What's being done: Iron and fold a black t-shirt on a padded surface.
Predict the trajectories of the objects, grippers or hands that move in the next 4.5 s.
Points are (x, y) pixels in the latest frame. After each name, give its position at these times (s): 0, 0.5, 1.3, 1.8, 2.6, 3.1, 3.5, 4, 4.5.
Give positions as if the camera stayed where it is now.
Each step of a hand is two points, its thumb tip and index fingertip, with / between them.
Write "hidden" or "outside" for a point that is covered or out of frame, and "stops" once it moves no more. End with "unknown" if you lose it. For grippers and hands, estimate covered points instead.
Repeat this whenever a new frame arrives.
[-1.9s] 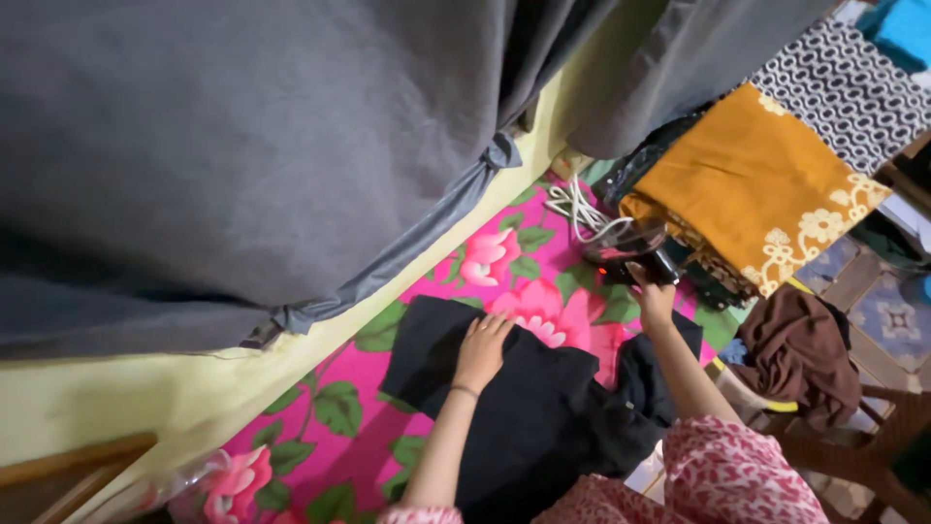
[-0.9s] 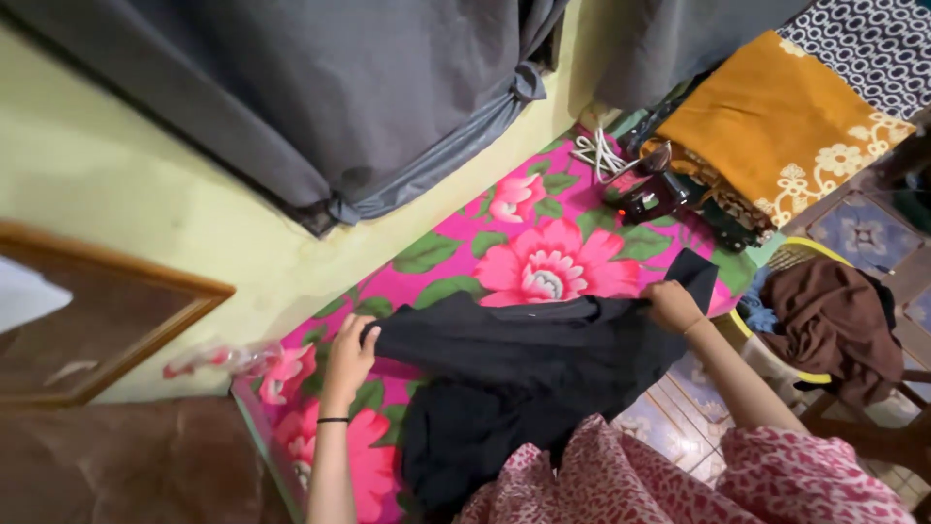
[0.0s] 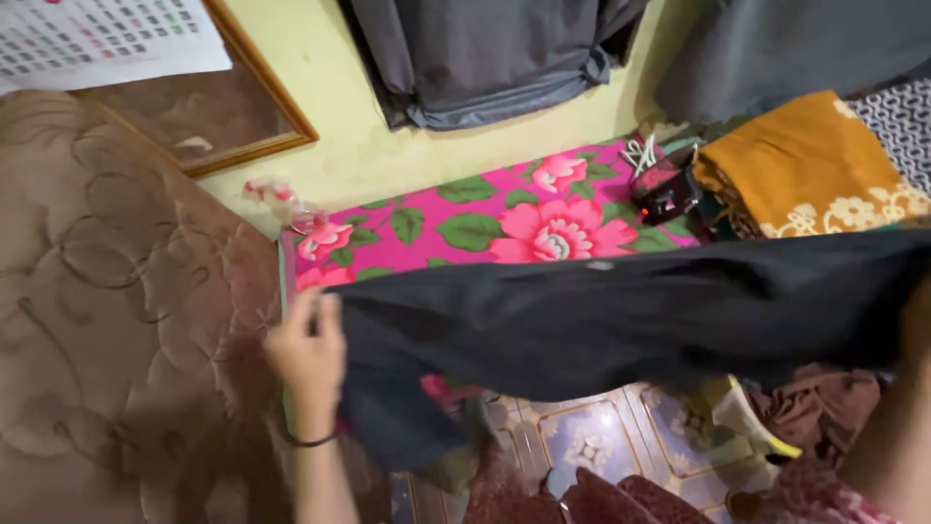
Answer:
black t-shirt: (596, 327) (487, 266) (472, 277) (468, 278) (491, 296) (493, 296) (491, 302) (486, 308) (486, 311)
left hand: (332, 297)/(323, 288) (206, 240)/(196, 236) (360, 236)/(355, 233) (415, 227)/(406, 207) (359, 348)/(356, 347) (405, 373)/(400, 368) (402, 400)/(387, 417) (385, 416)/(380, 423) (377, 434)/(378, 439)

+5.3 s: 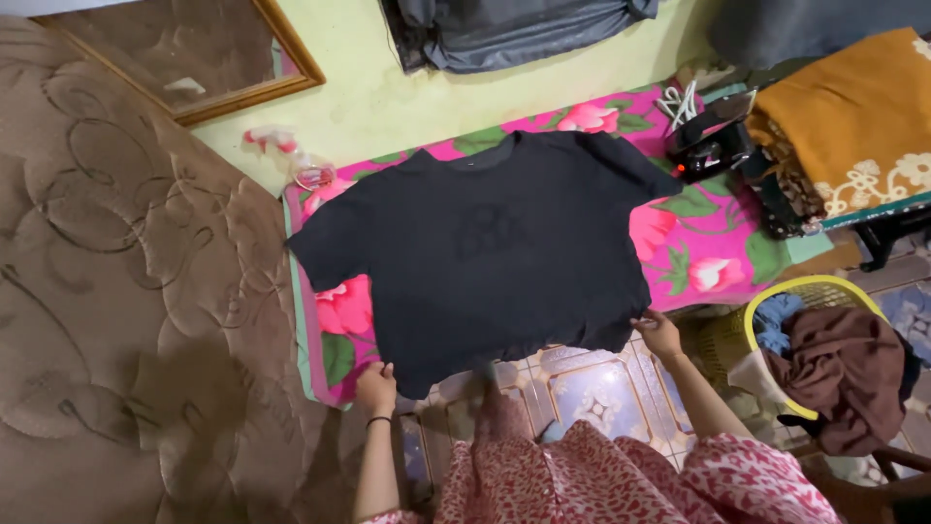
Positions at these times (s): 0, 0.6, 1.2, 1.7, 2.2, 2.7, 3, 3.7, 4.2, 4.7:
black t-shirt: (492, 255) (501, 238) (501, 238) (501, 238) (519, 225) (542, 205) (529, 184) (504, 230) (491, 237) (491, 237)
black iron with white cord: (713, 143) (713, 143) (739, 119) (617, 194) (622, 194) (624, 200) (627, 157) (587, 146) (576, 152) (577, 136)
left hand: (390, 363)/(381, 365) (386, 336)/(366, 328) (423, 248)/(399, 233) (498, 181)/(494, 180) (535, 152)/(528, 157) (590, 140)/(585, 135) (576, 117)/(570, 109) (521, 162)/(527, 145) (519, 163)/(526, 140) (520, 160)/(509, 134)
right hand: (632, 319)/(646, 310) (678, 257)/(686, 260) (752, 145)/(764, 136) (622, 217)/(646, 218) (601, 235)/(623, 240) (598, 240)/(622, 240) (599, 191)/(621, 205) (567, 170)/(589, 182) (560, 171)/(584, 177) (556, 158)/(577, 164)

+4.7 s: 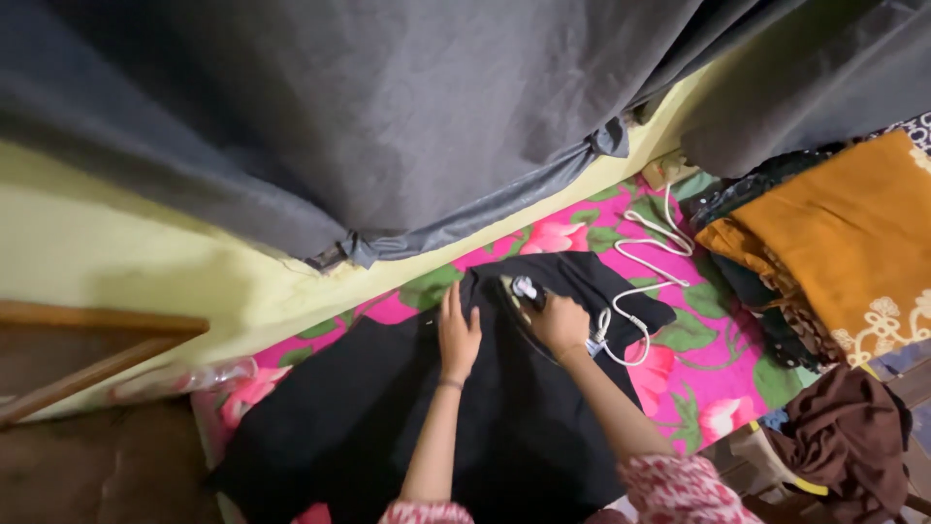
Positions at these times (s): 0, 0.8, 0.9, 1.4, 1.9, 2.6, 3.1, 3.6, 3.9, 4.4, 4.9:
black iron with white cord: (541, 311) (549, 415) (561, 452) (569, 372) (656, 398) (557, 375) (493, 452) (462, 442) (423, 436) (376, 429) (372, 395)
left hand: (474, 310)/(455, 282) (406, 410)/(383, 387) (405, 410)/(382, 387) (406, 418)/(383, 396) (421, 489)/(399, 463) (419, 500)/(397, 474) (323, 463)/(308, 438) (302, 471)/(292, 444) stops
right hand: (517, 309)/(541, 307) (527, 416)/(557, 410) (539, 454)/(560, 437) (542, 371)/(579, 375) (635, 393)/(671, 401) (535, 384)/(564, 368) (484, 474)/(492, 457) (448, 463)/(467, 440) (411, 455)/(420, 435) (352, 445)/(376, 422) (348, 405)/(380, 389)

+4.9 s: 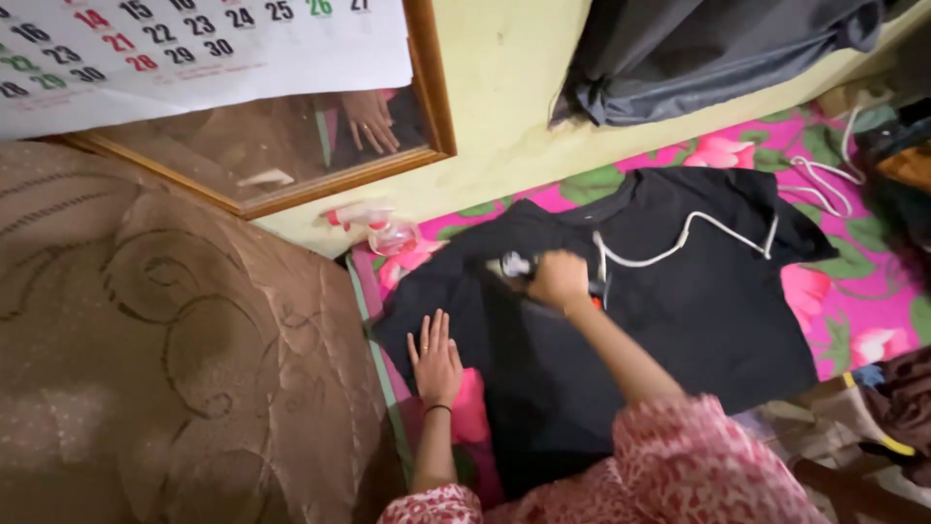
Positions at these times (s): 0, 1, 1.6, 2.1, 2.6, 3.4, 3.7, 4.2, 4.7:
black t-shirt: (618, 313) (618, 313) (605, 316) (597, 323) (589, 311) (588, 314) (602, 322) stops
black iron with white cord: (541, 277) (582, 515) (862, 460) (773, 487) (662, 463) (870, 423) (891, 391) outside outside
left hand: (452, 335)/(445, 307) (423, 431)/(419, 417) (465, 403)/(459, 400) (480, 403)/(464, 409) (462, 382)/(458, 386) (476, 381)/(461, 381) (535, 385)/(514, 356) (545, 390)/(525, 358) (542, 401)/(519, 376)
right hand: (516, 281)/(548, 274) (532, 468)/(555, 456) (753, 376)/(781, 372) (669, 420)/(687, 397) (579, 431)/(598, 417) (752, 352)/(777, 371) (771, 330)/(800, 345) (881, 295)/(892, 288) (870, 320)/(892, 313)

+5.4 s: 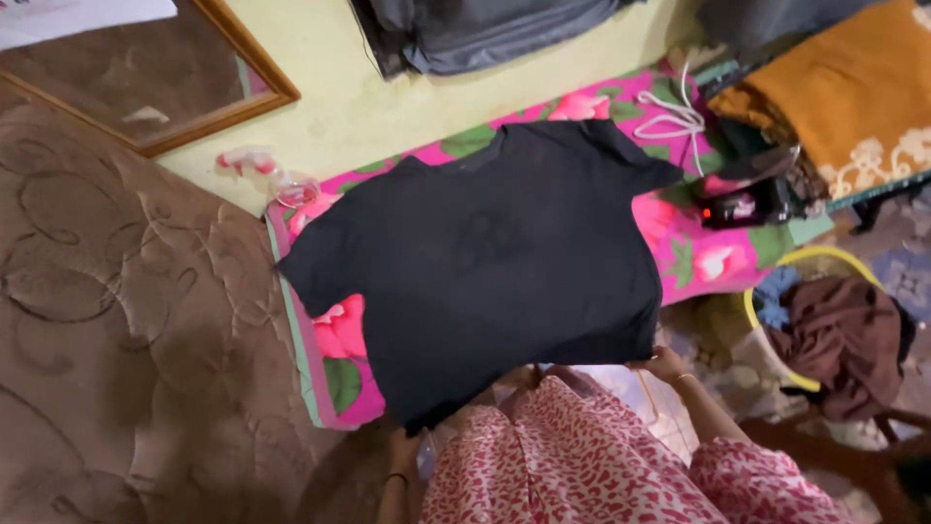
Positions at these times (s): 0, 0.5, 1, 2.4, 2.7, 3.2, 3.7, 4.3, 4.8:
black t-shirt: (492, 262) (503, 294) (482, 184) (486, 218) (489, 211) (492, 225) (492, 225) (490, 236) (494, 218)
black iron with white cord: (748, 194) (748, 194) (748, 194) (748, 194) (748, 194) (748, 194) (748, 194) (748, 194) (751, 142)
left hand: (426, 421)/(417, 419) (387, 427)/(392, 430) (273, 199)/(283, 196) (375, 347)/(370, 348) (402, 348)/(387, 338) (478, 337)/(479, 327) (469, 338)/(468, 333) (376, 360)/(369, 367) (427, 261)/(407, 238)
right hand: (629, 359)/(638, 356) (698, 379)/(707, 392) (708, 78)/(697, 82) (664, 253)/(663, 263) (630, 289)/(641, 270) (538, 323)/(534, 312) (549, 325)/(548, 314) (663, 280)/(673, 282) (748, 180)/(756, 176)

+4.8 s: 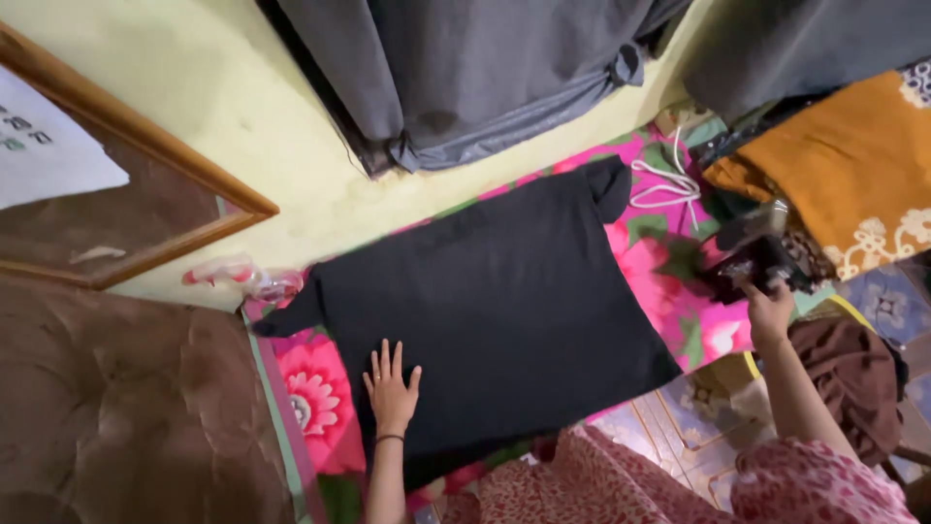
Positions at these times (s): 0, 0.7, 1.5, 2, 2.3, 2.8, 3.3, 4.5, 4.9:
black t-shirt: (487, 320) (487, 320) (487, 320) (487, 320) (487, 320) (487, 320) (487, 320) (492, 347) (486, 335)
black iron with white cord: (745, 256) (568, 259) (592, 298) (644, 317) (661, 381) (525, 403) (506, 315) (443, 315) (430, 419)
left hand: (415, 368)/(392, 343) (399, 338)/(367, 329) (388, 334)/(357, 322) (425, 379)/(387, 354) (425, 411)/(391, 371) (420, 439)/(383, 371) (417, 445)/(380, 376) (350, 315)/(343, 325) (346, 329)/(354, 336)
right hand: (739, 275)/(747, 269) (549, 284)/(573, 275) (572, 313)/(599, 314) (622, 323)/(648, 328) (649, 395)/(665, 383) (529, 409)/(541, 386) (516, 330)/(536, 311) (452, 333)/(470, 315) (452, 431)/(458, 417)

